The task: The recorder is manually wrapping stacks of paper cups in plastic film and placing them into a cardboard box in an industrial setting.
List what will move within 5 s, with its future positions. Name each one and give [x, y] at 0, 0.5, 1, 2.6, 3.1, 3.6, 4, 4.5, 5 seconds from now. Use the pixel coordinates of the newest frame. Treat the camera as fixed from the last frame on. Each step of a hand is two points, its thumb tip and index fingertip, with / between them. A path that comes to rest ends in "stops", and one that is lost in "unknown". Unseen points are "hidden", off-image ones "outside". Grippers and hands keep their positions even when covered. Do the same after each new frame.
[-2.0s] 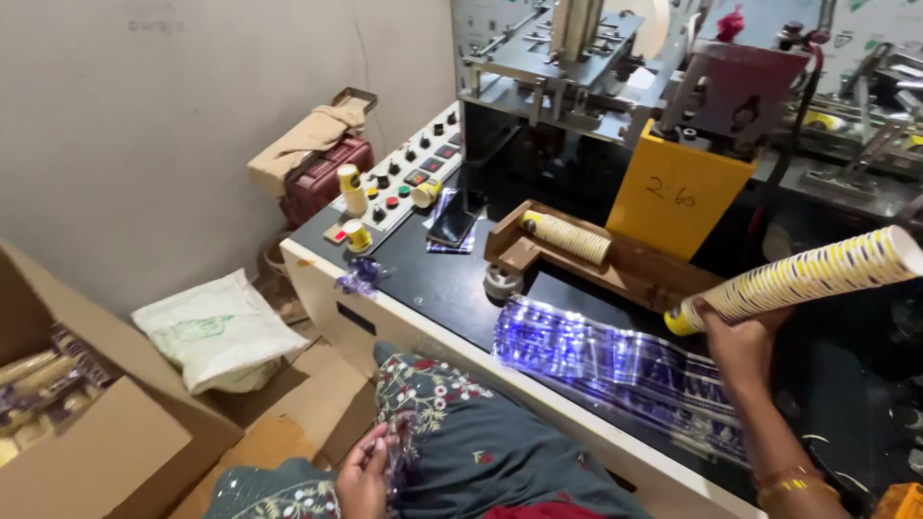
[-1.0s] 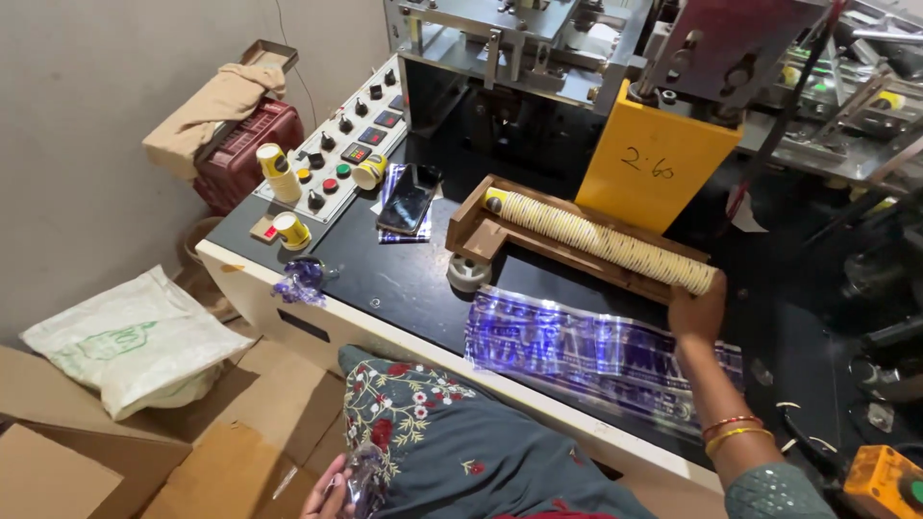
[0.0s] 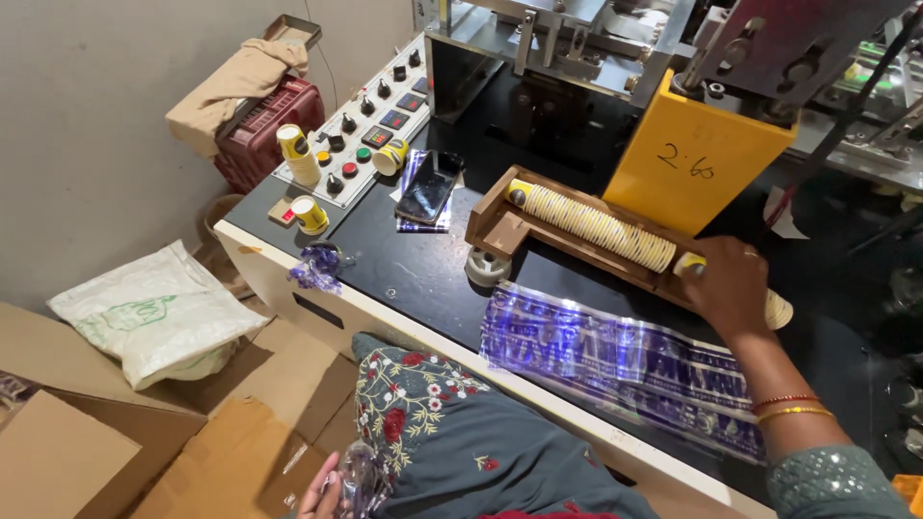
long stack of yellow paper cups: [591, 225] [584, 247] [556, 218] [408, 439] [353, 511] [346, 433] [306, 438] [390, 302] [310, 503]
long stack of yellow paper cups: [736, 290] [705, 312] stops
purple printed plastic sleeve: [361, 479] [364, 473] [365, 455] [409, 437] [363, 494] [376, 388] [356, 358] [401, 285] [346, 418]
left hand: [338, 481]/[337, 459] [330, 476]/[329, 466] [315, 465]/[311, 451] outside outside [375, 488]/[255, 474] [310, 508]/[265, 477] [263, 483]/[260, 452] outside
right hand: [683, 269]/[695, 243] [620, 284]/[631, 264] [553, 182]/[517, 192] [510, 348]/[489, 334] [410, 442]/[388, 413] [438, 424]/[443, 414] [422, 311]/[404, 303] [318, 450]/[294, 438] [317, 450]/[331, 436]

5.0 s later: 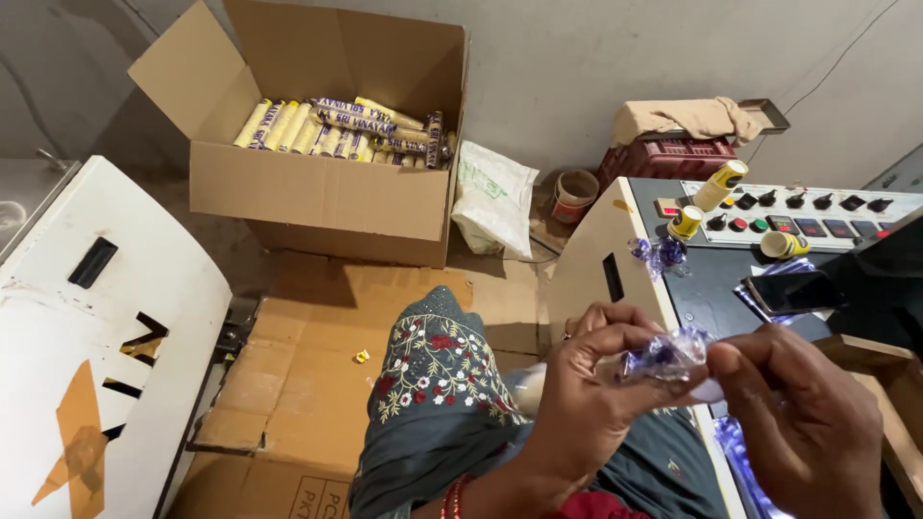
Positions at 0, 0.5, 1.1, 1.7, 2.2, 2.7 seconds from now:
long stack of yellow paper cups: [620, 375] [637, 424] [632, 422] [628, 446] [599, 316] [403, 110]
purple printed plastic sleeve: [656, 363] [637, 417] [635, 408] [628, 446] [599, 316] [403, 110]
left hand: [681, 373]/[671, 349] [650, 369]/[646, 339] [631, 371]/[652, 339] [621, 401]/[663, 409] [595, 362]/[613, 327] [575, 374]/[575, 359]
right hand: [717, 356]/[718, 360] [729, 360]/[710, 348] [661, 387]/[678, 382] [671, 374]/[688, 357] unknown

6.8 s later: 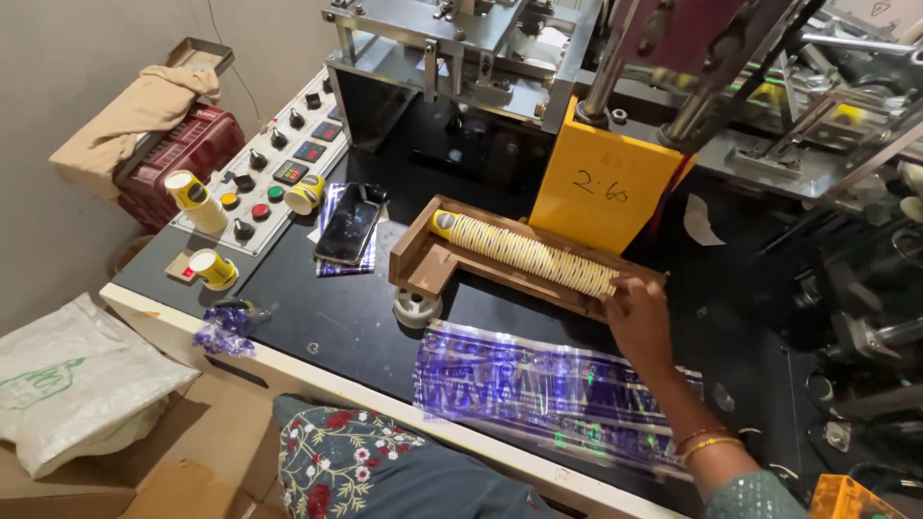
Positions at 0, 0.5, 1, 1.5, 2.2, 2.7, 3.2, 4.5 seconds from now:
long stack of yellow paper cups: [531, 257] [521, 256] [472, 256] stops
purple printed plastic sleeve: hidden hidden hidden [471, 380] [410, 434] [400, 436] [452, 340] [373, 469]
right hand: [605, 297]/[616, 281] [589, 301]/[598, 270] [506, 369]/[510, 340] [485, 377]/[488, 366] [450, 388]/[459, 371] [442, 434]/[453, 415] [433, 309]/[421, 308] [377, 478]/[386, 440]

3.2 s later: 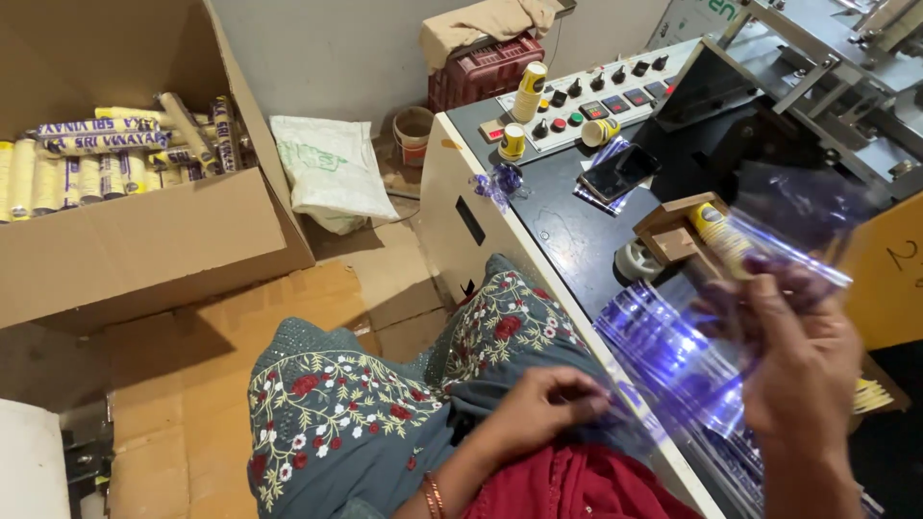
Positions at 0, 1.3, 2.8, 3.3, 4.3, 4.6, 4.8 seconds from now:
long stack of yellow paper cups: [727, 245] [727, 245] [727, 245] [727, 245] [740, 288] [732, 275] [710, 282]
purple printed plastic sleeve: [728, 324] [564, 372] [562, 384] [549, 374] [430, 349] [436, 368] [449, 368]
left hand: [605, 415]/[610, 394] [562, 379]/[537, 378] [554, 377]/[535, 377] [478, 324]/[481, 326] [396, 325]/[403, 325] [420, 338]/[419, 338] [435, 332]/[428, 327]
right hand: [753, 287]/[741, 281] [573, 378]/[580, 362] [583, 367]/[584, 369] [547, 415]/[548, 415] [780, 301]/[738, 296] [741, 236]/[693, 238] [723, 236]/[678, 226]

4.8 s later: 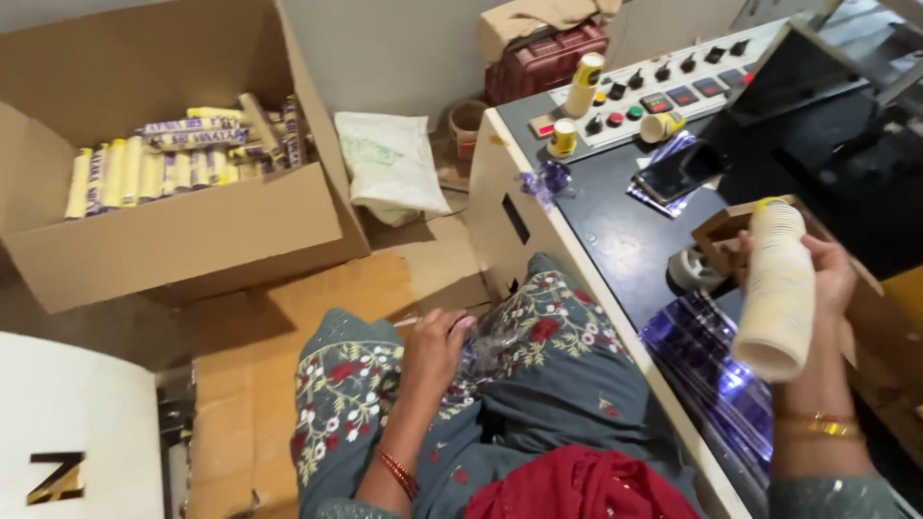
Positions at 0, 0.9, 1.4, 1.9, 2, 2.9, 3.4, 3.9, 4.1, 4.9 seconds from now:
long stack of yellow paper cups: [776, 288] [546, 369] [528, 384] [488, 387] [490, 397] [438, 383] [642, 404] [456, 353] [451, 389] [469, 458]
purple printed plastic sleeve: [479, 358] [501, 215] [500, 252] [476, 350] [471, 370] [462, 381] [648, 397] [460, 344] [459, 378] [476, 454]
left hand: [466, 320]/[461, 315] [481, 200]/[480, 180] [527, 348]/[529, 319] [547, 463]/[534, 454] [554, 449]/[546, 433] [510, 378]/[489, 333] [469, 334]/[487, 308] [458, 356]/[452, 318] [485, 393]/[458, 362] [479, 410]/[475, 395]
right hand: [798, 238]/[745, 223] [540, 327]/[514, 247] [569, 352]/[538, 314] [575, 488]/[554, 447] [561, 472]/[547, 414] [566, 437]/[563, 448] [537, 276]/[532, 267] [500, 350]/[507, 340] [508, 372]/[508, 362] [515, 369]/[511, 347]

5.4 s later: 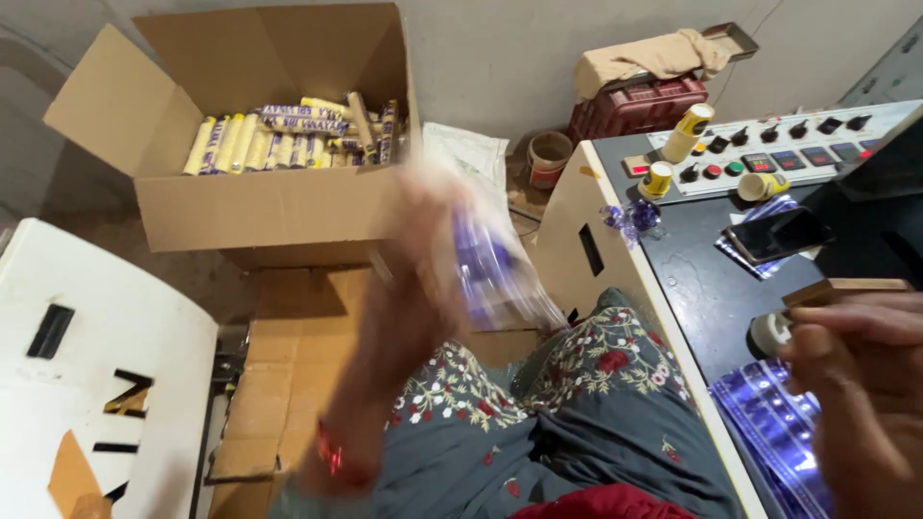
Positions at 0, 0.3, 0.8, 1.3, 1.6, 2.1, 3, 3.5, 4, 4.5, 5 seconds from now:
long stack of yellow paper cups: [483, 259] [331, 111] hidden hidden hidden hidden hidden hidden hidden hidden hidden
short stack of yellow paper cups: hidden hidden outside outside [913, 341] stops
purple printed plastic sleeve: [483, 259] [331, 111] hidden hidden hidden hidden hidden hidden hidden hidden hidden
purple printed plastic sleeve: hidden hidden hidden hidden hidden hidden [843, 495] [786, 511] [739, 467] [744, 467] [787, 478]
left hand: [469, 261]/[469, 226] [472, 288]/[471, 286] [539, 399]/[535, 390] [538, 408]/[535, 395] [540, 410]/[536, 397] [542, 408]/[538, 397] [563, 396]/[559, 390] [658, 423]/[651, 419] [627, 404]/[624, 402] [641, 421]/[629, 425] [633, 415]/[619, 426]
right hand: [807, 333]/[805, 321] [812, 394]/[816, 388] outside outside [737, 449]/[755, 430] [734, 435]/[757, 422] [827, 455]/[838, 460] [717, 476]/[696, 441] [789, 492]/[790, 472] [851, 504]/[851, 488] outside

